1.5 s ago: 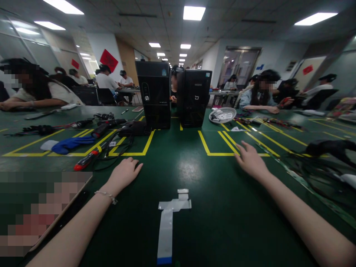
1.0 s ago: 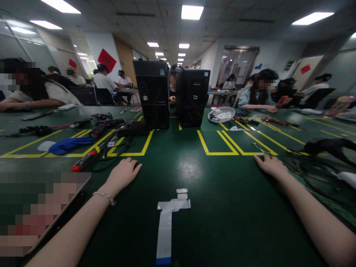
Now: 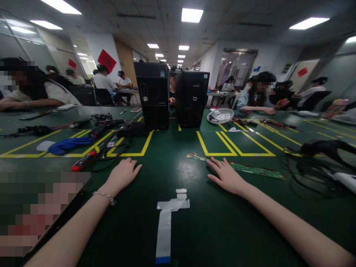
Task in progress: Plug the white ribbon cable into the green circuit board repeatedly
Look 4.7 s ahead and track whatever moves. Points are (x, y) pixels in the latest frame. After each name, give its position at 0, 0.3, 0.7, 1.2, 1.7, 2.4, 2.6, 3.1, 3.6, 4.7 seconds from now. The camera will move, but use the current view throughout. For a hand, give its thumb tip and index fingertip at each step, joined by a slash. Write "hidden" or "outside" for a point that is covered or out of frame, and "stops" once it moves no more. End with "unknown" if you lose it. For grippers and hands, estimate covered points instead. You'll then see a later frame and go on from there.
white ribbon cable with blue end: (165, 219) (165, 219) (165, 219) (165, 219) (165, 219) (165, 241) (164, 242) (183, 195) (185, 200) (187, 194)
long green circuit board: (236, 166) (202, 168) (192, 170) (189, 171) (182, 174) (169, 173) (168, 173) (165, 175) stops
left hand: (141, 167)/(138, 164) (141, 167)/(137, 164) (140, 166)/(136, 164) (143, 164)/(137, 165) (143, 168)/(138, 164) (180, 199)/(184, 194) (180, 202)/(185, 197) (184, 218)/(191, 205) (188, 233)/(192, 209) (195, 235)/(193, 199)
right hand: (207, 175)/(207, 161) (184, 192)/(181, 172) (156, 196)/(162, 175) (231, 160)/(229, 154) (225, 167)/(218, 159) (205, 191)/(197, 180) (205, 191)/(198, 179) (203, 202)/(195, 184) (204, 207)/(193, 187) (203, 203)/(193, 185)

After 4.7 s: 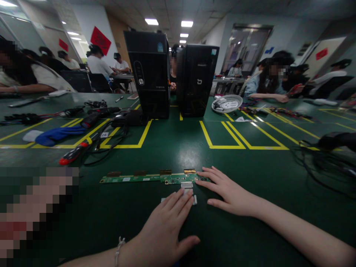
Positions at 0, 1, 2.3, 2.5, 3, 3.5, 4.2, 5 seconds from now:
white ribbon cable with blue end: (188, 189) (188, 189) (188, 188) (188, 188) (187, 187) (187, 186) (187, 186) (171, 215)
long green circuit board: (159, 178) (160, 178) hidden hidden (159, 178) (160, 177) (160, 177) (172, 179)
left hand: (197, 241)/(195, 198) (200, 237)/(194, 195) (199, 229)/(193, 194) (199, 230)/(192, 195) (201, 232)/(193, 194) (203, 234)/(193, 194) (205, 233)/(194, 195) (170, 171)/(172, 162)

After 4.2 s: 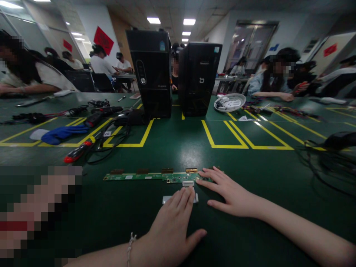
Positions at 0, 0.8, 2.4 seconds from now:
white ribbon cable with blue end: (189, 185) (172, 214) (173, 212)
long green circuit board: (162, 176) (175, 179) (173, 181)
left hand: (207, 233)/(195, 194) (172, 170)/(174, 161) (141, 159)/(140, 152)
right hand: (208, 204)/(196, 182) (208, 203)/(196, 182) (200, 214)/(187, 192)

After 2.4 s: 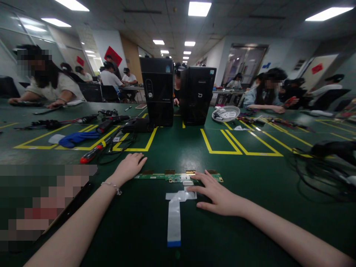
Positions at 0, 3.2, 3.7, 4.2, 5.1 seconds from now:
white ribbon cable with blue end: (175, 207) hidden hidden hidden (198, 200)
long green circuit board: (175, 177) (273, 157) stops

